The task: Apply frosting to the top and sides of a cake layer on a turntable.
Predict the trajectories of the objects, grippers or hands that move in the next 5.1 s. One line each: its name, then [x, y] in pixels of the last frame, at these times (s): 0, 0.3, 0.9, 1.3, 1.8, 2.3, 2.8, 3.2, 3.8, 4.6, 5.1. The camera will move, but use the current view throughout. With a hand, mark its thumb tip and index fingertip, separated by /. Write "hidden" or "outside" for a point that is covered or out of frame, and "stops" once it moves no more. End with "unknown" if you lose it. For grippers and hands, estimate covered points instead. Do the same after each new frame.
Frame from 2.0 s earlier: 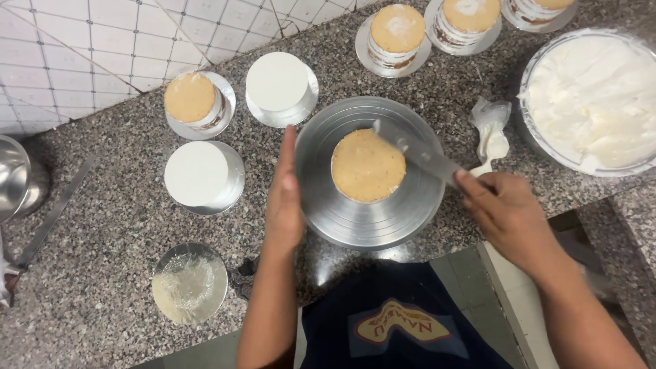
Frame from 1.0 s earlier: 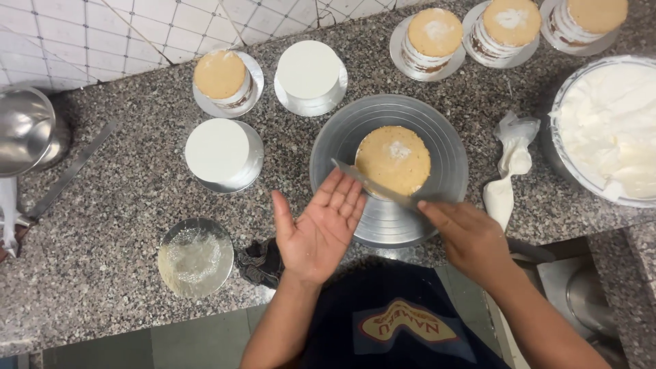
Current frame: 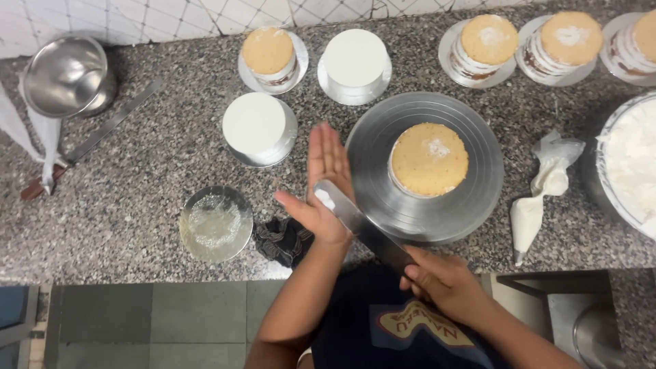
long icing spatula with black handle: [384, 248] [430, 210] [479, 183] [475, 218] [422, 241] [302, 262] [327, 234] [294, 204] [303, 209] [459, 244] [365, 211]
dark wiping cloth: [282, 241] [282, 241] [296, 227] [308, 232] [295, 228] [243, 256] [230, 245] [233, 235] [256, 197] [312, 207] [326, 202]
round silver foil cake board: [216, 223] [216, 223] [216, 223] [216, 223] [216, 223] [216, 223] [216, 223] [239, 221] [257, 212] [271, 211] [290, 207]
left hand: [275, 196]/[317, 128] [310, 215]/[284, 162] [319, 235]/[295, 216] [316, 234]/[299, 214] [280, 232]/[290, 213] [252, 244]/[242, 232] [229, 232]/[195, 241] [230, 236]/[217, 216] [270, 210]/[244, 186] [314, 230]/[319, 200] [320, 226]/[326, 197]
right hand: [411, 269]/[399, 245] [452, 248]/[438, 226] [490, 226]/[483, 196] [488, 243]/[476, 217] [439, 268]/[425, 249] [339, 278]/[313, 257] [347, 251]/[331, 229] [317, 224]/[308, 213] [321, 228]/[303, 216] [405, 243]/[390, 233] unknown

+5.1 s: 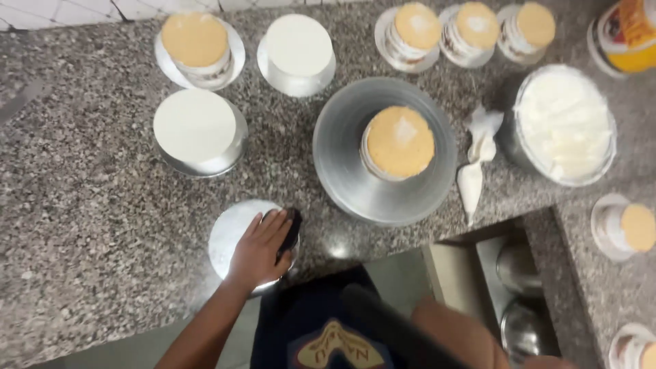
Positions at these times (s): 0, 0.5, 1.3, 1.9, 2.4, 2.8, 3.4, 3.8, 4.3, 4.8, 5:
long icing spatula with black handle: [337, 232] [253, 219] [236, 226] [257, 213] [273, 218] [290, 254] [374, 287] [537, 236] outside [613, 81] [639, 153]
dark wiping cloth: [289, 230] [268, 250] [286, 288] [244, 252] [278, 274] [309, 279] [330, 187] [421, 216] stops
round silver foil cake board: [251, 244] [237, 246] [243, 245] [239, 244] [245, 242] [252, 239] stops
large bowl of white frosting: [564, 125] [564, 125] [564, 125] [564, 125] [564, 125] [564, 125] [564, 125] [564, 125] [564, 125] [640, 120] [637, 113]
left hand: [286, 256]/[285, 223] [290, 262]/[274, 230] [290, 298]/[296, 277] [264, 262]/[258, 240] [284, 289]/[291, 266] [318, 283]/[322, 262] [330, 192]/[314, 170] [397, 270]/[398, 256] [508, 186]/[506, 184] [517, 162]/[511, 161] [514, 159]/[509, 159]

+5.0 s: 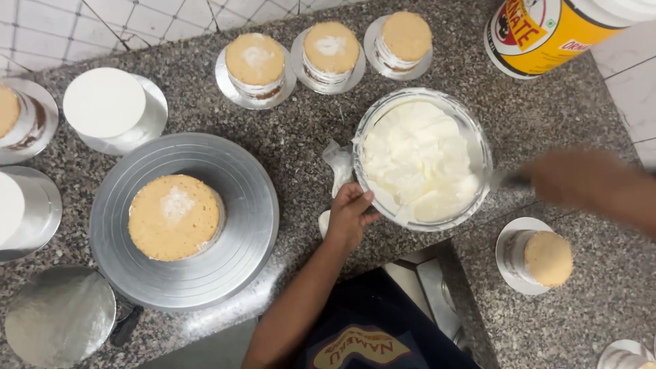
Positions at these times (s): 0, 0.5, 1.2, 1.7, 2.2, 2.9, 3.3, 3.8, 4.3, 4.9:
long icing spatula with black handle: [512, 179] [492, 191] [483, 153] [522, 156] [498, 214] [493, 189] [484, 211] [460, 216] [388, 242] [384, 309]
large bowl of white frosting: [422, 159] [423, 157] [421, 158] [420, 159] [418, 159] [410, 162] [394, 162] [379, 164] [378, 161] [374, 161]
piping bag filled with cream: [338, 179] [338, 179] [338, 179] [338, 179] [338, 179] [338, 179] [316, 181] [310, 199] [308, 200] [300, 218]
left hand: [370, 192]/[368, 192] [369, 192]/[369, 192] [369, 193]/[367, 191] [365, 195]/[363, 191] [363, 195]/[360, 190] [354, 201]/[353, 195] [339, 205]/[338, 200] [326, 209]/[323, 204] [330, 214]/[327, 209] [330, 218]/[329, 212]
right hand: [537, 176]/[519, 178] [480, 197]/[466, 191] [457, 165]/[446, 164] [499, 178]/[481, 170] [495, 210]/[469, 195] [477, 205]/[463, 196] [485, 216]/[459, 199] [441, 227]/[426, 212] [387, 242]/[385, 226] [384, 324]/[377, 313]

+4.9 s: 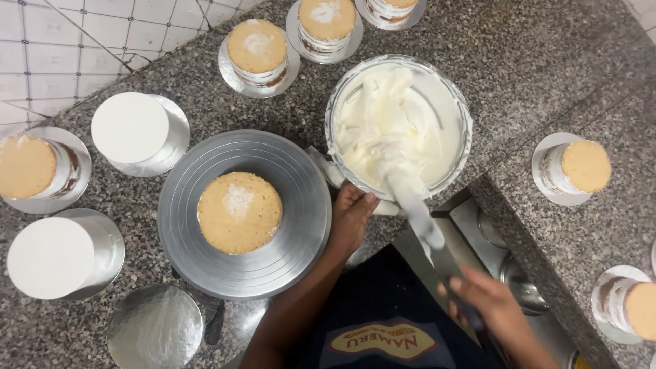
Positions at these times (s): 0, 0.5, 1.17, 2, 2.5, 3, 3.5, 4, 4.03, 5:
long icing spatula with black handle: [446, 266] [495, 213] [460, 199] [323, 219] [399, 196] [442, 261] [499, 202] [455, 217] [442, 215] [339, 217]
round metal turntable: [244, 214] [244, 214] [244, 214] [244, 214] [244, 214] [244, 214] [250, 220] [242, 227] [244, 225] [249, 225]
small layered sponge cake: [239, 212] [239, 212] [239, 212] [239, 212] [239, 212] [239, 212] [239, 212] [236, 227] [238, 224] [245, 227]
large bowl of white frosting: [399, 128] [393, 129] [398, 143] stops
left hand: [370, 195]/[367, 189] [366, 203]/[365, 197] [308, 356]/[319, 294] [294, 342]/[287, 322] [295, 337]/[284, 324] [311, 347]/[318, 308] [208, 299]/[217, 277] [248, 309]/[250, 293] [241, 307]/[245, 292] [228, 306]/[229, 291]
right hand: [451, 280]/[439, 272] [553, 261]/[520, 218] [465, 204]/[456, 192] [357, 242]/[332, 217] [401, 234]/[406, 197] [452, 275]/[441, 272] [537, 217]/[517, 195] [469, 219]/[458, 206] [461, 223]/[449, 209] [367, 245]/[347, 216]

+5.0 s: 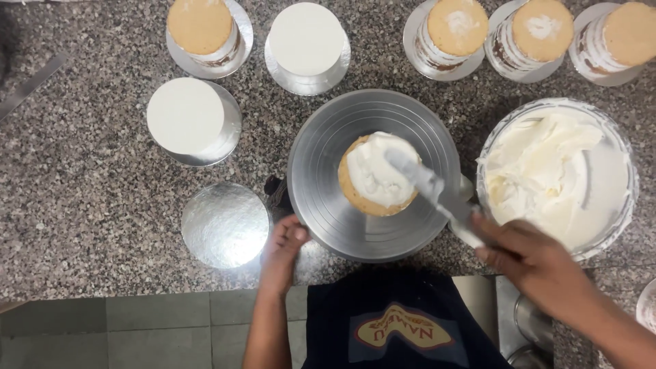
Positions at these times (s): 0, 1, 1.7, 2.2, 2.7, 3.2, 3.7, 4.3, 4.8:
long icing spatula with black handle: [461, 215] [458, 222] [468, 213] [454, 224] [450, 230] [475, 218] [441, 231] [450, 231] [467, 222]
left hand: [304, 232]/[306, 219] [330, 256]/[338, 253] [330, 256]/[338, 255] [338, 261]/[345, 260] stops
right hand: [477, 255]/[469, 218] [467, 261]/[463, 221] [472, 260]/[472, 221] [467, 265]/[463, 229] [468, 264]/[465, 227] [473, 261]/[472, 223] [465, 270]/[460, 234] [468, 268]/[467, 228] [472, 264]/[472, 224]

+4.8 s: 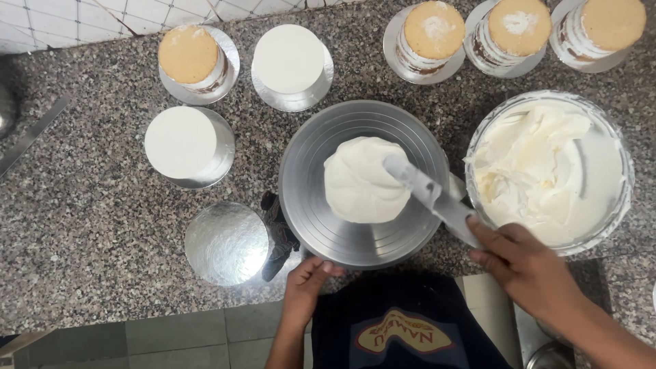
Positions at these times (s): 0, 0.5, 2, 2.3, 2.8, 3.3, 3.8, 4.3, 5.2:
long icing spatula with black handle: [459, 217] [455, 215] [453, 217] [457, 216] [443, 225] [449, 222] [463, 211] [446, 223] [442, 225]
right hand: [468, 258]/[464, 218] [465, 258]/[458, 220] [464, 259]/[457, 222] [466, 259]/[460, 221] [469, 262]/[461, 225] [468, 261]/[461, 225] [471, 259]/[465, 222] [463, 263]/[456, 225] [458, 265]/[453, 227]

